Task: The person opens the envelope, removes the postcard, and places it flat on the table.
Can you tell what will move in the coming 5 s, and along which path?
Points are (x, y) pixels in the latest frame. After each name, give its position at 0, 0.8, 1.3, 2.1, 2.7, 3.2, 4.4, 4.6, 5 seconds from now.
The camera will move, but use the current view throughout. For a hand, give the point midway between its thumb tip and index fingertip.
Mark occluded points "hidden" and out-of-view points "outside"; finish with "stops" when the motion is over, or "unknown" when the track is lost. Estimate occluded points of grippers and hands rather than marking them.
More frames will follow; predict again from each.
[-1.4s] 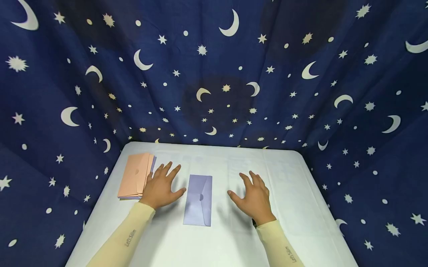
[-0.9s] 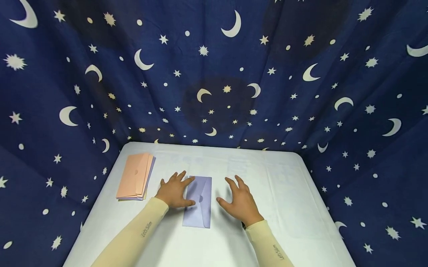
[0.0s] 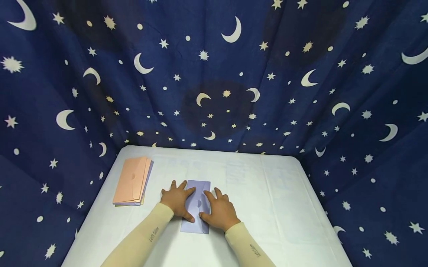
right hand: (209, 203) (206, 202) (206, 202) (207, 201) (208, 200) (210, 199) (221, 203) stops

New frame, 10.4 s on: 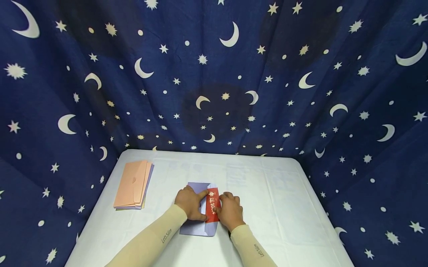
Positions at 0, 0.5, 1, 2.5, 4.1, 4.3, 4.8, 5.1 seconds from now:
purple envelope: (197, 208) (197, 208) (194, 208) (161, 172) stops
red postcard with bold 100% print: (212, 205) (212, 205) (213, 203) (189, 180) (182, 171) stops
left hand: (215, 205) (214, 205) (212, 205) (173, 174) (163, 172) (153, 177) (146, 184) (140, 184)
right hand: (224, 204) (225, 205) (227, 203) (200, 185) (194, 182) (195, 187) (203, 197) (205, 203)

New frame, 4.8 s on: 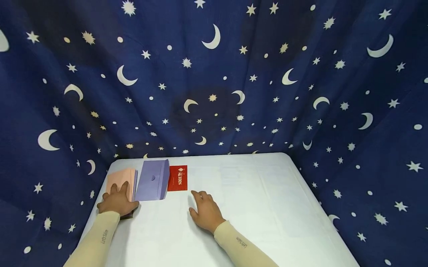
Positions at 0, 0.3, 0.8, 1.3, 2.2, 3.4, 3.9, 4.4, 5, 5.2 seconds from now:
peach envelope: (120, 188) (116, 188) (115, 189) (117, 188) (132, 187) (195, 226) stops
left hand: (139, 193) (132, 193) (129, 191) (131, 191) (146, 186) (210, 232) (202, 226) stops
right hand: (199, 200) (201, 206) (203, 209) (203, 210) (201, 205) (208, 212) (208, 212) (208, 211) (201, 222) (202, 222)

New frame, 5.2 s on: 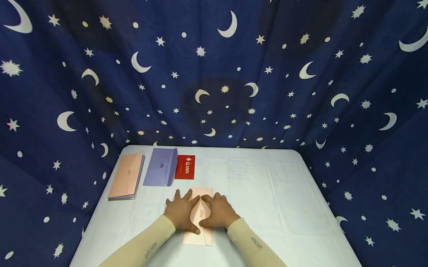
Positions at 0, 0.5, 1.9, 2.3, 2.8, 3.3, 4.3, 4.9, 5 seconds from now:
left hand: (206, 215) (206, 215) (210, 216) (218, 217) (219, 214) stops
right hand: (207, 212) (208, 212) (224, 213) (225, 214) (224, 213) (223, 214) (220, 213) stops

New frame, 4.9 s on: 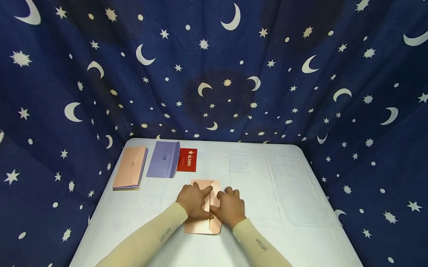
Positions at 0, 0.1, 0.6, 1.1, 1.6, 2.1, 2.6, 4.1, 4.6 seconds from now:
peach envelope: (203, 207) (202, 207) (202, 206) (202, 207) (202, 206) (202, 206) (204, 206) (209, 197) (213, 177)
red postcard with fine script: hidden hidden (212, 203) (216, 203) (217, 202) (219, 201) (236, 201) (239, 194) (239, 176)
left hand: (219, 203) (219, 203) (219, 203) (218, 203) (218, 204) (219, 203) (219, 204) (223, 216) (226, 194)
right hand: (221, 205) (221, 204) (222, 202) (227, 202) (227, 201) (233, 199) (251, 200) (246, 208) (243, 189)

